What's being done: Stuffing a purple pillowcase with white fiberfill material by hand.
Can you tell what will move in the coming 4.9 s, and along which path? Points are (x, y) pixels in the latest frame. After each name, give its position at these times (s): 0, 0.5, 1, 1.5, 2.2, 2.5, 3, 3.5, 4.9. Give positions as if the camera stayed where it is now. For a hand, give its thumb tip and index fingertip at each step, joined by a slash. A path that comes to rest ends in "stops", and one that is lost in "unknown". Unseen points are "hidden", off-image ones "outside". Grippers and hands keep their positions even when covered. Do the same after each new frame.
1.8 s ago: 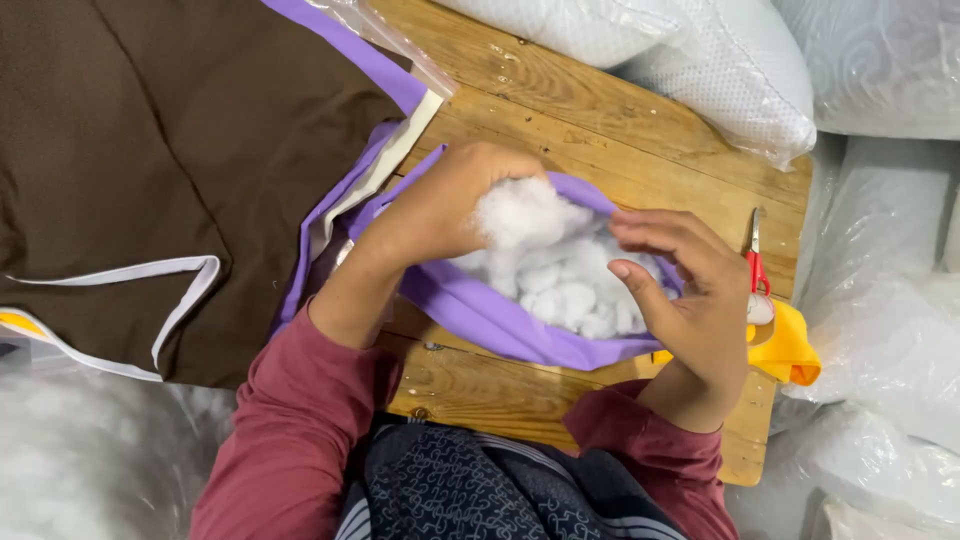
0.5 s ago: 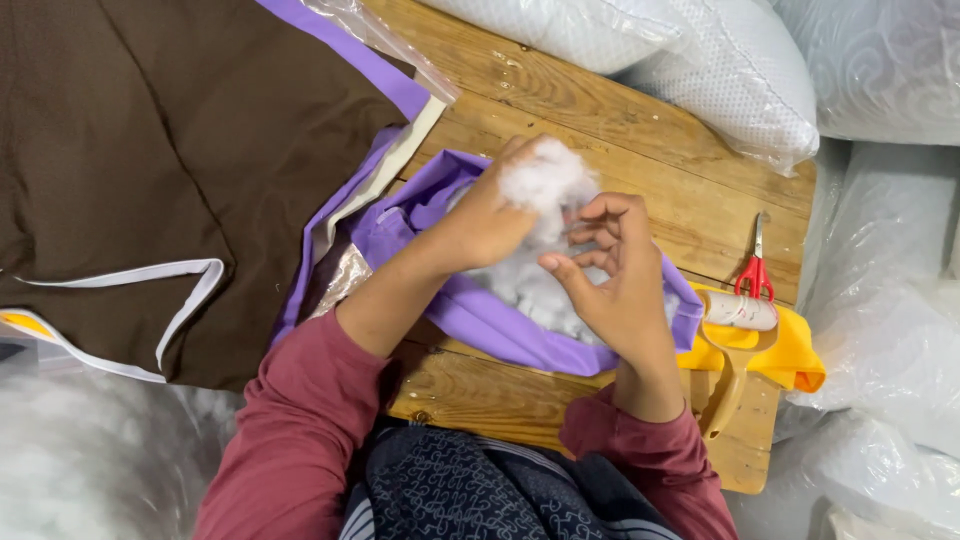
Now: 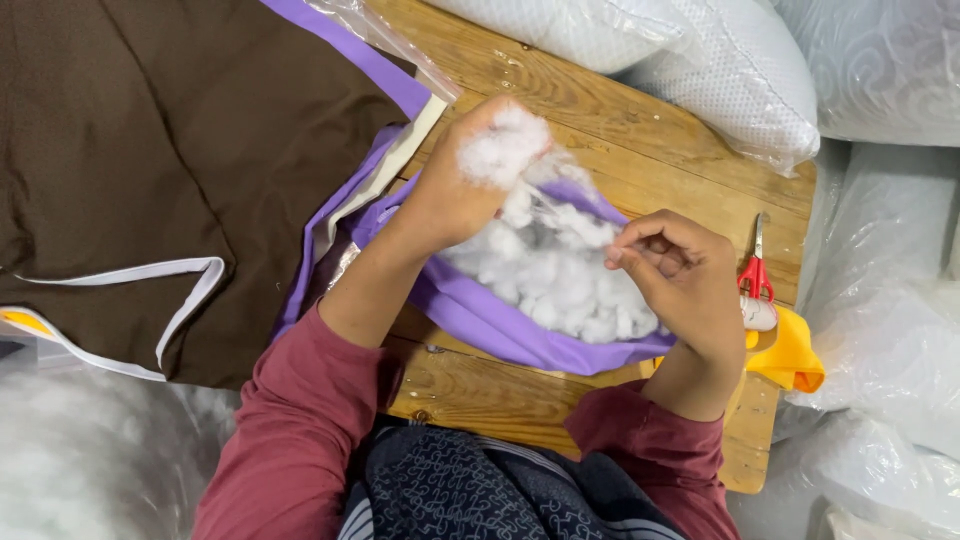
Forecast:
purple pillowcase: (525, 276) (525, 276) (525, 276) (525, 276) (525, 276) (525, 276) (525, 276) (522, 241) (548, 317)
clump of white fiberfill: (507, 153) (529, 178) (550, 241) (582, 224) (599, 229) (589, 256) (553, 270) hidden hidden
left hand: (543, 150)/(551, 138) (568, 172)/(570, 174) (562, 256)/(588, 244) (589, 225)/(571, 226) (612, 228)/(604, 209) (550, 232)/(558, 232) (535, 287)/(551, 253) (490, 231)/(506, 203) (406, 267)/(421, 212)
right hand: (611, 251)/(616, 241) (590, 246)/(600, 232) (542, 265)/(565, 215) (568, 237)/(588, 212) (564, 239)/(588, 205) (581, 254)/(590, 242) (545, 283)/(546, 267) (563, 270)/(568, 216) (721, 352)/(721, 348)

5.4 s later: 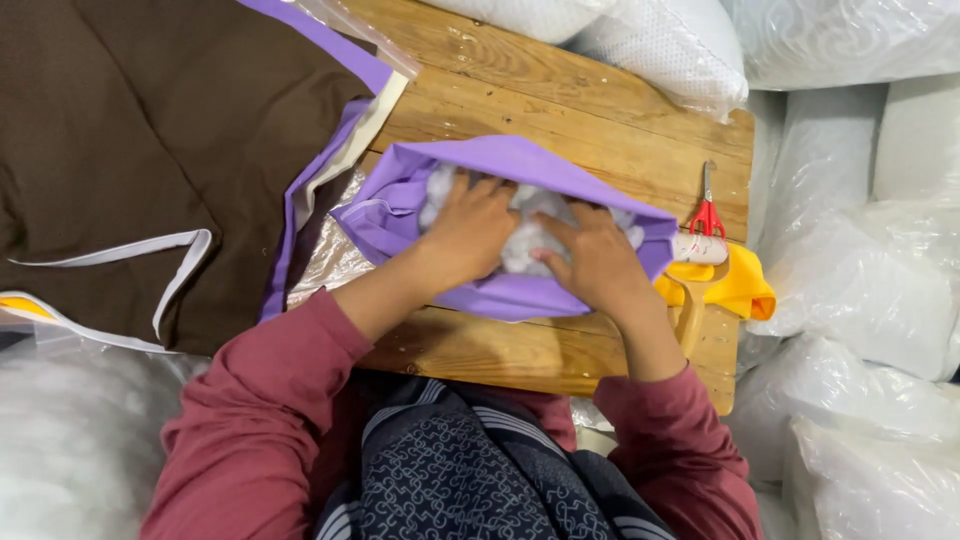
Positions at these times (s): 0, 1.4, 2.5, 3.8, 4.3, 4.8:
purple pillowcase: (507, 228) (493, 227) (483, 267) (476, 239) stops
left hand: (492, 255)/(508, 221) (362, 218)/(345, 205) (435, 291)/(429, 304) (422, 327)/(424, 305) outside outside
right hand: (536, 249)/(534, 217) (626, 250)/(619, 246) (704, 302)/(703, 280) (465, 300)/(460, 291) outside outside

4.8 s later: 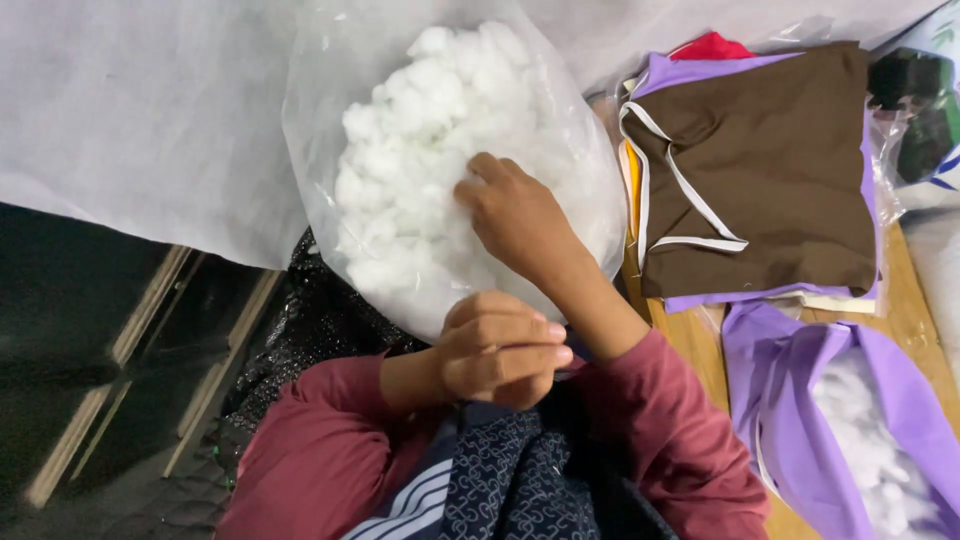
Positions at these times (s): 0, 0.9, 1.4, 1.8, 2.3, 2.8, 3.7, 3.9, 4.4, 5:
purple pillowcase: (840, 428) (840, 428) (840, 428) (840, 428) (840, 428) (840, 428) (840, 428) (889, 418) (949, 421) (949, 421)
clump of white fiberfill: hidden (681, 282) outside (955, 465) (915, 434) (943, 369) (877, 452) (908, 427) (940, 409) (957, 435)
left hand: (558, 360)/(566, 360) (667, 295)/(691, 261) outside (940, 442)/outside (885, 418)/(896, 416) (919, 335)/(927, 338) (853, 421)/(879, 442) (862, 382)/(860, 387) (923, 366)/outside (956, 422)/outside
right hand: (481, 210)/(472, 205) (752, 310)/(775, 271) (932, 448)/outside outside (912, 432)/(937, 418) (913, 463)/(906, 463) (904, 458)/(899, 445) outside (942, 475)/outside outside

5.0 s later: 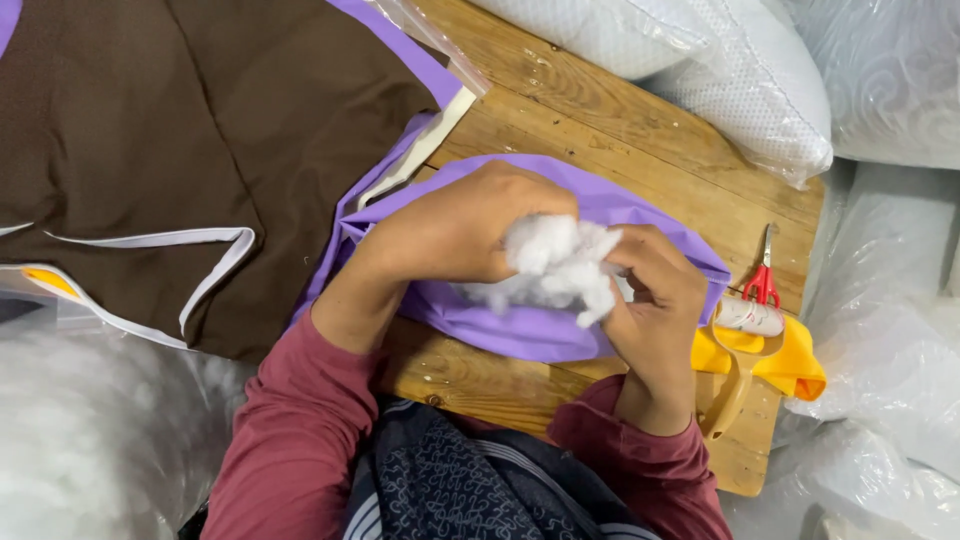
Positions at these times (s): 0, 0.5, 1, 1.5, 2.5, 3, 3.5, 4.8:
clump of white fiberfill: (558, 261) (529, 284) (541, 192) (555, 259) (538, 261) (519, 208) (541, 261) (566, 282)
left hand: (540, 257)/(530, 250) (499, 281)/(493, 280) (517, 217)/(556, 160) (497, 242)/(545, 233) (499, 248)/(558, 238) (469, 229)/(539, 162) (499, 253)/(552, 233) (503, 244)/(619, 190)
right hand: (593, 262)/(592, 269) (580, 284)/(554, 266) (654, 236)/(653, 222) (637, 278)/(613, 268) (605, 269)/(619, 294) (542, 275)/(553, 257) (603, 262)/(596, 272) (588, 253)/(578, 253)

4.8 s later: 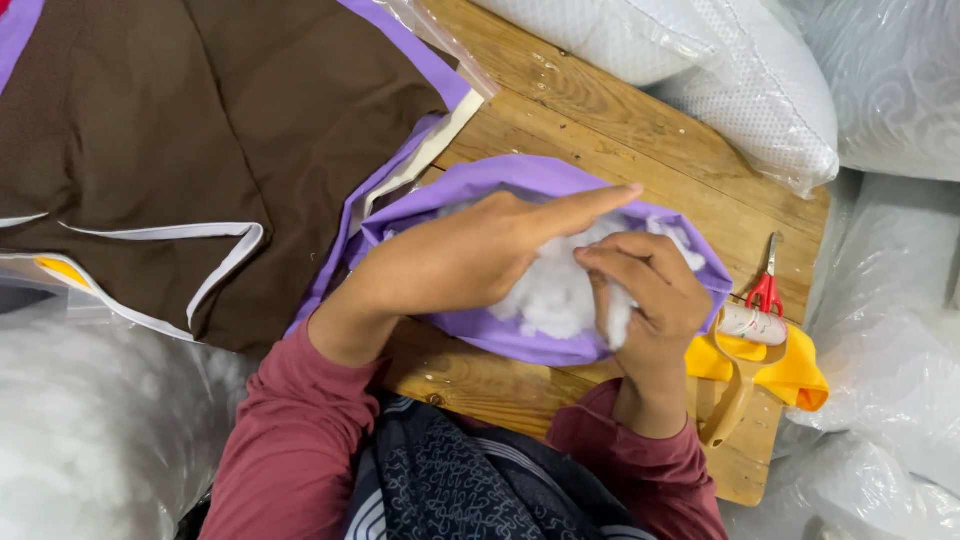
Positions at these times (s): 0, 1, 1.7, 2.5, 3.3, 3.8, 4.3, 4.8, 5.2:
purple pillowcase: (543, 261) (539, 252) (535, 246) (516, 325) (505, 348) (512, 320) (554, 341) (536, 338) (520, 360)
left hand: (508, 243)/(625, 192) (467, 237)/(480, 208) (413, 222)/(403, 217) (277, 249)/(305, 262) (443, 265)/(457, 263) (350, 313)/(351, 297) (252, 286)/(272, 277) (189, 226)/(175, 193) (257, 273)/(263, 266)
right hand: (592, 254)/(582, 253) (615, 250)/(600, 224) (683, 259)/(716, 243) (781, 331)/(789, 332) (570, 417)/(573, 390) (642, 361)/(656, 350) (805, 374)/(801, 389) (884, 393)/(859, 399) (766, 392)/(755, 393)

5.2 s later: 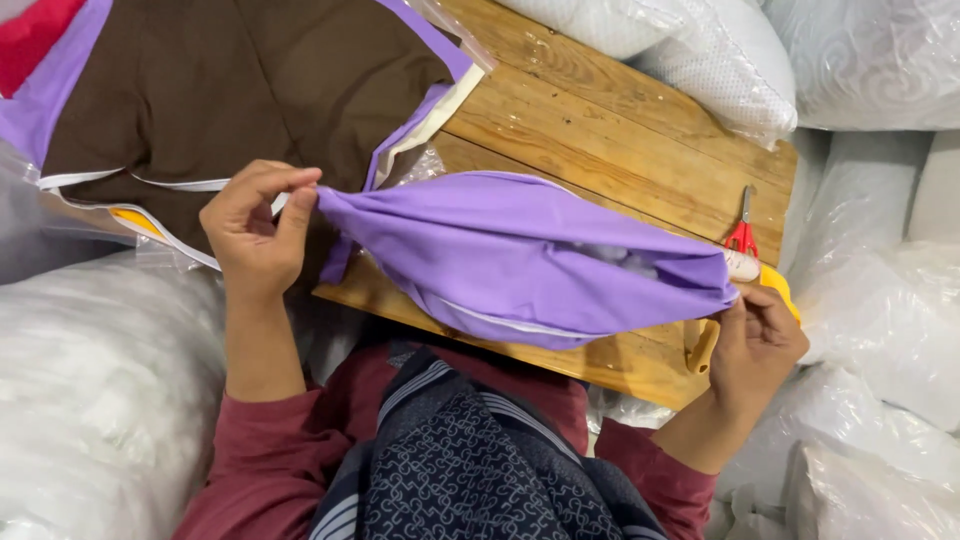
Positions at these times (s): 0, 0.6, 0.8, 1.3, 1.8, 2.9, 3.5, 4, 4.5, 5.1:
purple pillowcase: (525, 258) (532, 266) (540, 265) (537, 270) (516, 240) (428, 347) stops
clear plastic bag of fiberfill: (105, 397) (105, 397) (105, 397) (105, 397) (105, 397) (22, 411) (135, 408) (121, 416) (53, 452) outside
clump of white fiberfill: hidden hidden hidden hidden hidden hidden hidden (169, 395) (174, 443) outside
left hand: (311, 181)/(315, 176) (502, 233)/(507, 239) (474, 205)/(510, 189) (508, 237)/(510, 232) (457, 263)/(429, 128) outside outside (208, 424)/(60, 334) (118, 398)/(95, 389) outside
right hand: (736, 289)/(727, 292) (563, 301)/(571, 268) (567, 346)/(557, 341) (553, 303)/(559, 237) (551, 324)/(561, 214) outside (150, 478)/(21, 418) (216, 389)/(128, 382) (114, 412)/(136, 390) outside

